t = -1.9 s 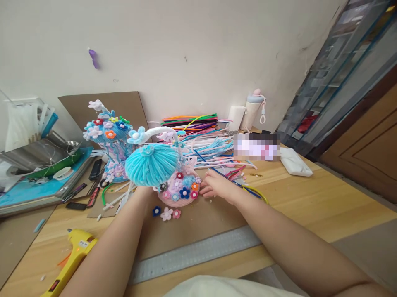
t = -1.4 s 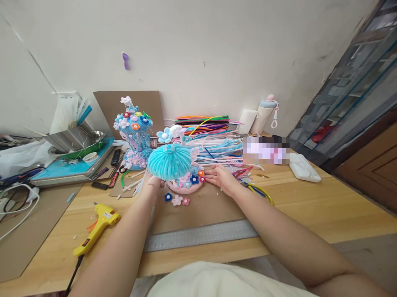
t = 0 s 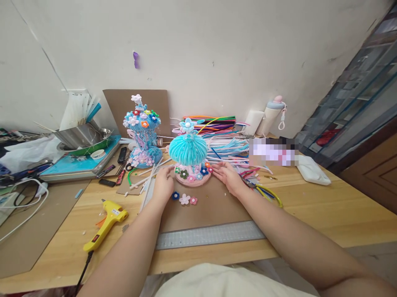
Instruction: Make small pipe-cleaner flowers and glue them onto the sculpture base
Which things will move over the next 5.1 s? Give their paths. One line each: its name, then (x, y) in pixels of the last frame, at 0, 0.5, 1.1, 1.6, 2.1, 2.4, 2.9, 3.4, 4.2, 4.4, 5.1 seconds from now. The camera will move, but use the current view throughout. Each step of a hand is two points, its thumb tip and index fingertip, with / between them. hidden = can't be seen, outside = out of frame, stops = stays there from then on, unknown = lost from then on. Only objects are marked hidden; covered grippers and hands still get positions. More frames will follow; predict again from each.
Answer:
left hand: (171, 178)/(176, 167) (178, 168)/(172, 161) (187, 166)/(187, 168) (188, 168)/(187, 169) (190, 172)/(188, 169) (182, 173)/(182, 169) (182, 170)/(179, 166) (188, 170)/(187, 168) (186, 172)/(187, 173) (185, 172)/(186, 173) (174, 172)/(171, 164)
right hand: (217, 170)/(219, 165) (209, 166)/(210, 157) (199, 166)/(197, 164) (201, 168)/(199, 164) (201, 170)/(200, 167) (207, 170)/(200, 170) (211, 165)/(206, 162) (210, 162)/(198, 164) (212, 161)/(202, 162) (212, 160)/(203, 162) (216, 159)/(212, 159)

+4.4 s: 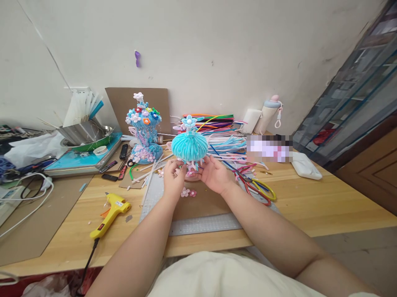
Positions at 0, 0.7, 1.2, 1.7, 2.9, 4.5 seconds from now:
pipe-cleaner sculpture with turquoise dome and pink base: (190, 153) (192, 152) (191, 151) (178, 155) (189, 109) (200, 145)
left hand: (185, 166)/(186, 167) (175, 166)/(171, 159) (178, 173)/(179, 165) (172, 165)/(174, 164) (172, 158)/(182, 155) (181, 164)/(182, 161)
right hand: (211, 155)/(201, 156) (215, 154)/(210, 154) (208, 163)/(207, 160) (206, 162)/(201, 162) (260, 110)/(252, 106) (211, 157)/(209, 155)

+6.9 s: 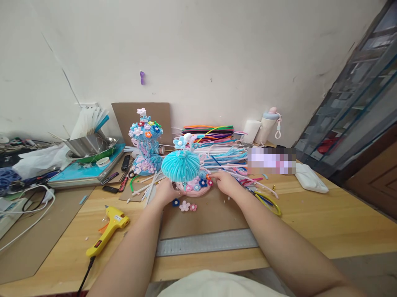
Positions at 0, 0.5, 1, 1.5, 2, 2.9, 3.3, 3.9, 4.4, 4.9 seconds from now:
small dark blue pipe-cleaner flower: (176, 203) (176, 203) (176, 203) (176, 203) (176, 202) (182, 191) (183, 192) (178, 188) (178, 188) (176, 184)
left hand: (185, 193)/(179, 182) (171, 189)/(169, 181) (170, 191)/(171, 185) (169, 192)/(170, 188) (174, 199)/(174, 196) (180, 190)/(180, 191) (181, 191)/(180, 191) (176, 187)/(177, 188) (176, 187)/(176, 189) (173, 182)/(173, 183)

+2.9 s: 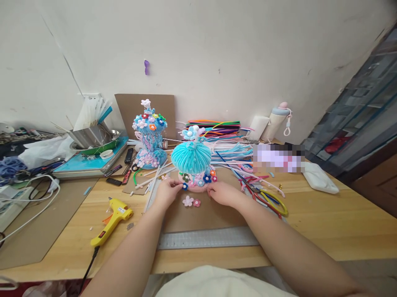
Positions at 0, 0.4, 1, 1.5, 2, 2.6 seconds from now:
small dark blue pipe-cleaner flower: (185, 186) (186, 187) (182, 183) (181, 183) (179, 179) (178, 177)
left hand: (184, 185)/(183, 186) (184, 186)/(183, 186) (179, 182)/(180, 183) (179, 181)/(179, 184) (176, 177)/(176, 178) (175, 176)/(177, 177)
right hand: (211, 191)/(208, 195) (212, 192)/(210, 196) (218, 185)/(218, 191) (216, 181)/(216, 185) (215, 180)/(216, 184) (217, 176)/(219, 168)

